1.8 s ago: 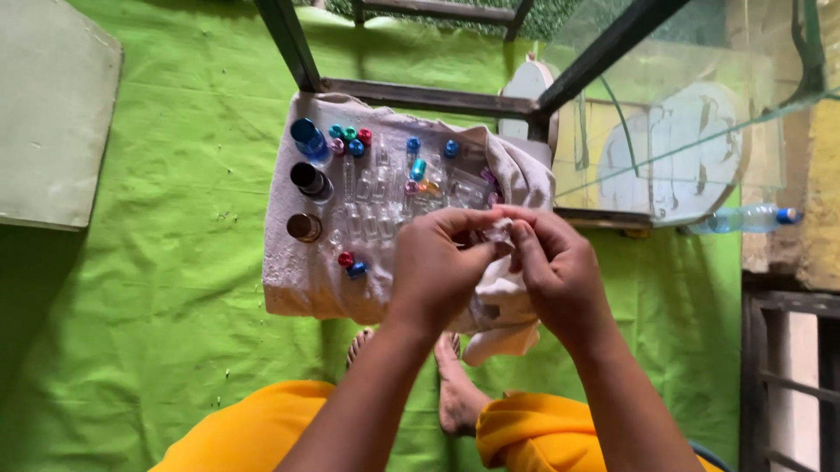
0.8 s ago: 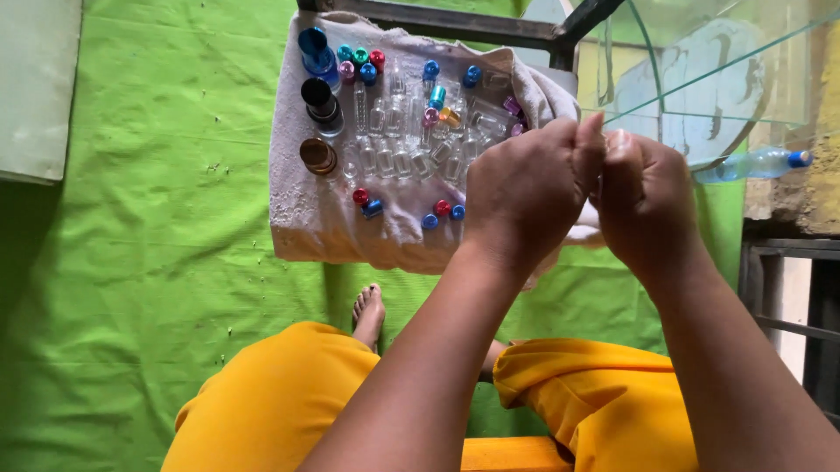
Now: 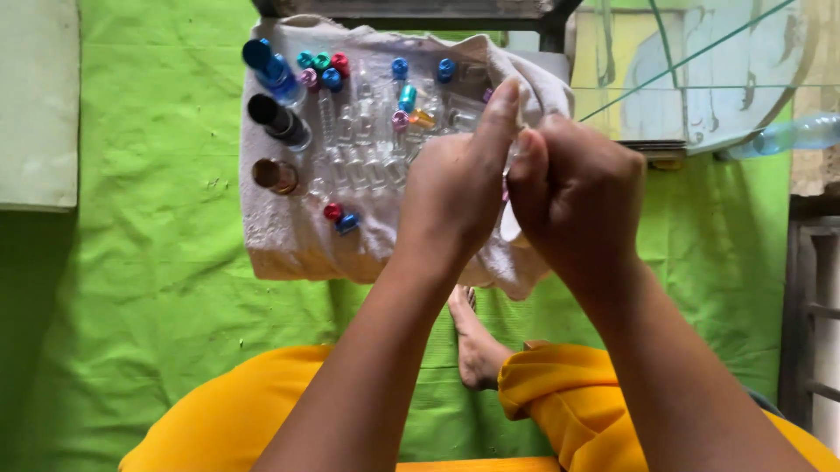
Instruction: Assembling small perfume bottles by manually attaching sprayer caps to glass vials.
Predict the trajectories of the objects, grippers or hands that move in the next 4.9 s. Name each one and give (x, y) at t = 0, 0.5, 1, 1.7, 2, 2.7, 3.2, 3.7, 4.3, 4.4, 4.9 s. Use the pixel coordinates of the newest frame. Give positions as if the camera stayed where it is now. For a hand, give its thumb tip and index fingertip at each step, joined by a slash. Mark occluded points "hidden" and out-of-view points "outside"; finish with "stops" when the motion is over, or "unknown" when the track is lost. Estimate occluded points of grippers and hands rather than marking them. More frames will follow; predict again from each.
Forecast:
small clear glass vial: hidden (514, 164) (497, 161) (502, 159) (510, 157) (529, 153) (537, 149) (542, 137) (529, 144) (529, 147) (511, 129)
pale pink towel: (400, 155) (412, 133) (408, 133) (420, 126) (415, 126) (413, 134) (414, 130) (405, 137) (395, 137) stops
left hand: (514, 89)/(493, 195) (495, 118)/(509, 184) (530, 132)/(487, 184) (494, 128)/(493, 206) (524, 134)/(495, 191) (543, 159)/(532, 166) (545, 148)/(555, 134) (540, 143)/(528, 172) (543, 157)/(530, 147) (536, 169)/(527, 140) (472, 90)/(495, 179)
right hand: (531, 135)/(543, 190) (537, 137)/(540, 203) (537, 127)/(527, 197) (534, 130)/(552, 200) (551, 127)/(555, 196) (577, 111)/(565, 185) (566, 106)/(552, 166) (577, 106)/(581, 170) (572, 102)/(571, 171) (567, 103)/(567, 170) (558, 90)/(574, 104)

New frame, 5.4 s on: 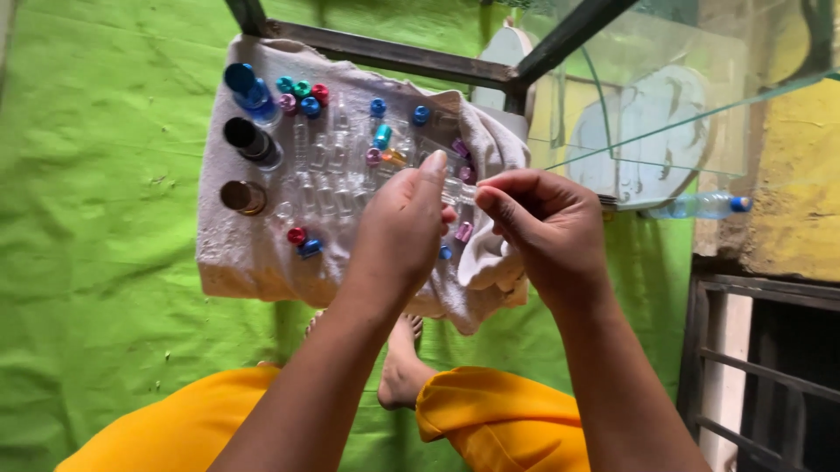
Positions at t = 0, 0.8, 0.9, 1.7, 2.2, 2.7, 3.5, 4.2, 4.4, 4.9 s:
small clear glass vial: (457, 191) (445, 201) (442, 197) (449, 196) (426, 195) (444, 187) (431, 194) (449, 208) (449, 208) (458, 206)
left hand: (439, 153)/(452, 216) (474, 202)/(482, 198) (471, 193)/(475, 203) (482, 199)/(487, 198) (459, 192)/(451, 222) (473, 207)/(488, 191) (404, 159)/(442, 172) (425, 184)/(443, 188) (425, 185)/(442, 188) (434, 185)/(449, 188)
right hand: (478, 192)/(483, 186) (504, 183)/(505, 188) (491, 188)/(492, 188) (512, 182)/(494, 213) (478, 212)/(483, 194) (477, 207)/(483, 198) (465, 226)/(465, 220) (483, 217)/(487, 215) (484, 219)/(483, 210) (483, 214)/(481, 204)

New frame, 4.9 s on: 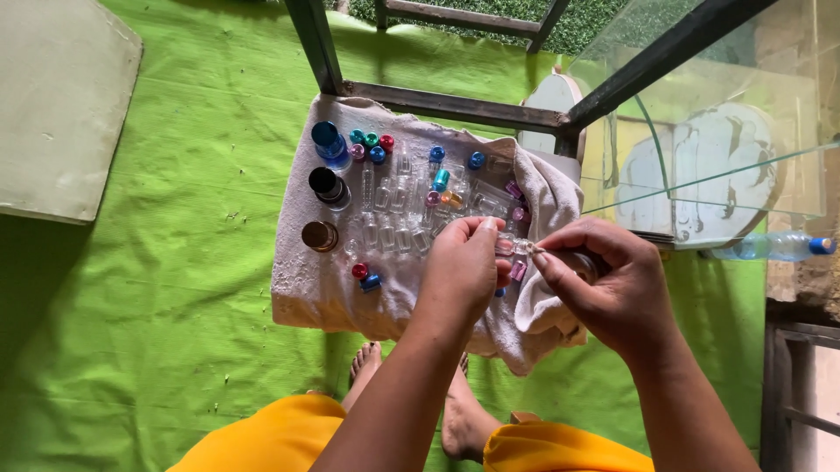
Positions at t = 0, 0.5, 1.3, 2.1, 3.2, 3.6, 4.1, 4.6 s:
left hand: (489, 225)/(503, 228) (489, 224)/(505, 230) (490, 224)/(497, 234) (506, 211)/(505, 239) (507, 208)/(506, 238) (510, 213)/(507, 238) (516, 218)/(509, 240) (520, 225)/(512, 235)
right hand: (539, 254)/(537, 244) (530, 258)/(532, 240) (531, 268)/(537, 251) (543, 253)/(542, 244) (554, 240)/(539, 263) (556, 242)/(549, 293) (543, 256)/(542, 251) (544, 260)/(553, 247)

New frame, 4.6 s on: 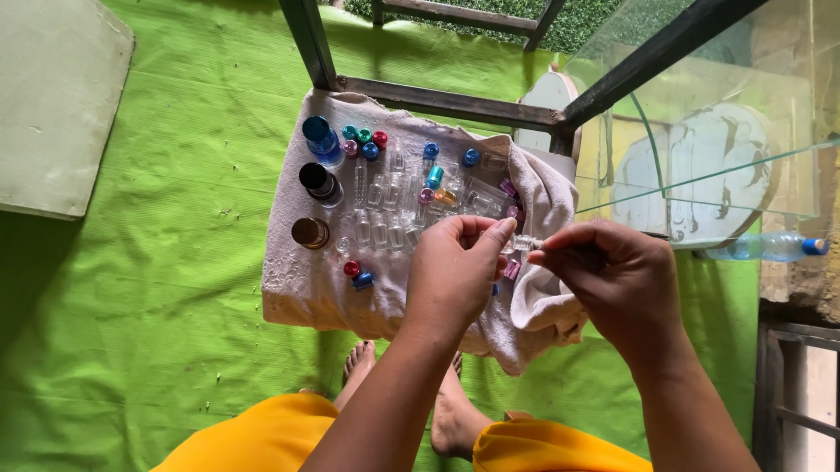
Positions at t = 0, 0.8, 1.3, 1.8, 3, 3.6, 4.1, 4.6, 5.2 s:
pale pink towel: (417, 228) (414, 225) (433, 228) (428, 223) (433, 248) (424, 235) (423, 241) (418, 243) (432, 243)
purple metallic cap: hidden hidden hidden hidden (515, 187) (515, 187) (510, 196) stops
left hand: (512, 222)/(504, 232) (521, 243)/(521, 187) (508, 208)/(484, 235) (517, 239)/(500, 257) (491, 291)/(499, 285) (475, 275)/(482, 259) (518, 220)/(517, 202) (513, 223)/(506, 202) (514, 204)/(506, 197)
right hand: (536, 257)/(545, 245) (532, 238)/(521, 245) (538, 237)/(547, 233) (516, 257)/(512, 240) outside (592, 254)/(578, 232) (514, 272)/(516, 253) (522, 292)/(519, 280) (589, 231)/(580, 232)

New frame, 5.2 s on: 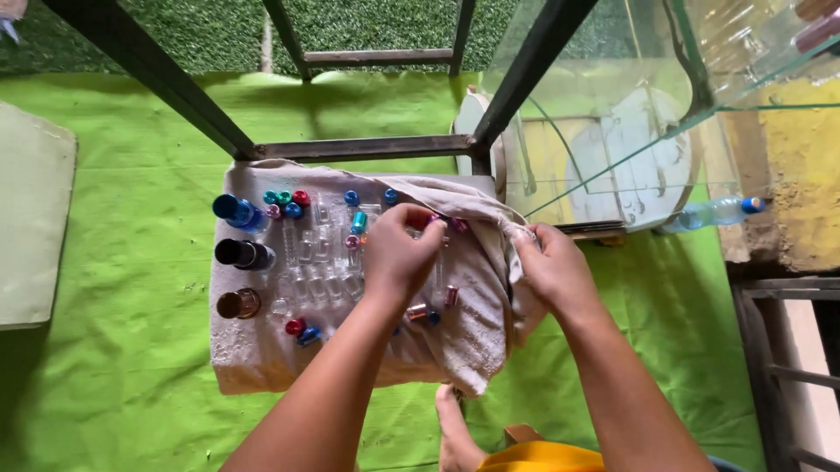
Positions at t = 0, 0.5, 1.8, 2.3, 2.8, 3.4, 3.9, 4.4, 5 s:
red metallic cap: (301, 198) (301, 198) (301, 198) (301, 198) (301, 198) (323, 203) (345, 207) (398, 278) (403, 261)
purple metallic cap: (434, 220) (411, 261) (465, 257) (404, 273) (410, 299) stops
left hand: (437, 224)/(431, 218) (420, 273)/(420, 255) (473, 275)/(472, 252) (402, 286)/(403, 283) (386, 297)/(391, 289) (315, 194)/(314, 195) (353, 236)/(350, 240) (397, 296)/(403, 275) (409, 271)/(413, 264)
right hand: (511, 235)/(509, 236) (497, 229)/(493, 245) (505, 239)/(502, 234) (493, 250)/(482, 248) (487, 255)/(475, 255) (479, 252)/(470, 243) (465, 253)/(462, 246) (452, 265)/(444, 260) (448, 259)/(436, 254)

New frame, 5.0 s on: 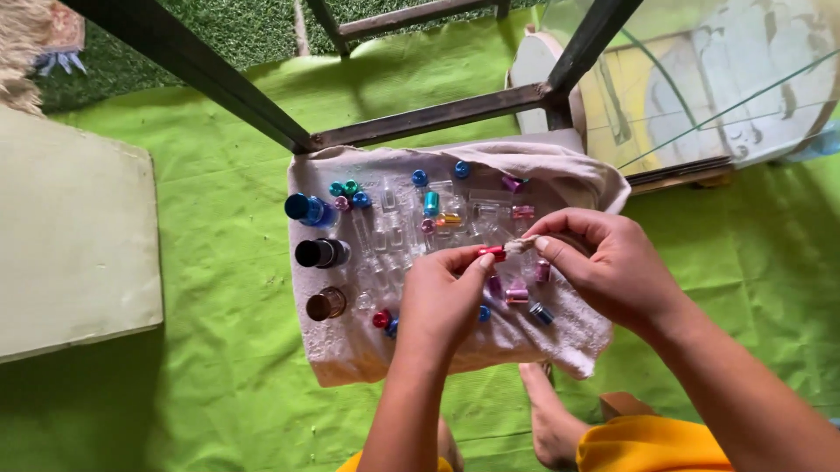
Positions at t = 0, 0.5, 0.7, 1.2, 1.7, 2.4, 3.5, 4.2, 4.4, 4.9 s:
pale pink towel: (449, 262) (453, 261) (454, 261) (455, 263) (458, 263) (452, 260) (449, 260) (454, 282) stops
red metallic cap: (491, 253) (500, 254) (501, 254) (506, 261) (507, 274) (514, 257) (535, 260) (533, 271) (534, 268) (524, 283)
left hand: (495, 259)/(496, 250) (493, 257)/(498, 254) (495, 263)/(498, 253) (501, 262)/(506, 258) (497, 250)/(496, 316) (517, 270)/(525, 242) (544, 258)/(564, 213) (532, 239)/(536, 231) (540, 255)/(544, 225) (521, 227)/(535, 264)
right hand: (541, 243)/(526, 238) (514, 269)/(513, 256) (522, 268)/(512, 253) (515, 277)/(517, 258) (516, 279)/(514, 266) (518, 270)/(520, 252) (561, 257)/(538, 250) (541, 248)/(528, 237) (543, 260)/(529, 231) (527, 253)/(529, 252)

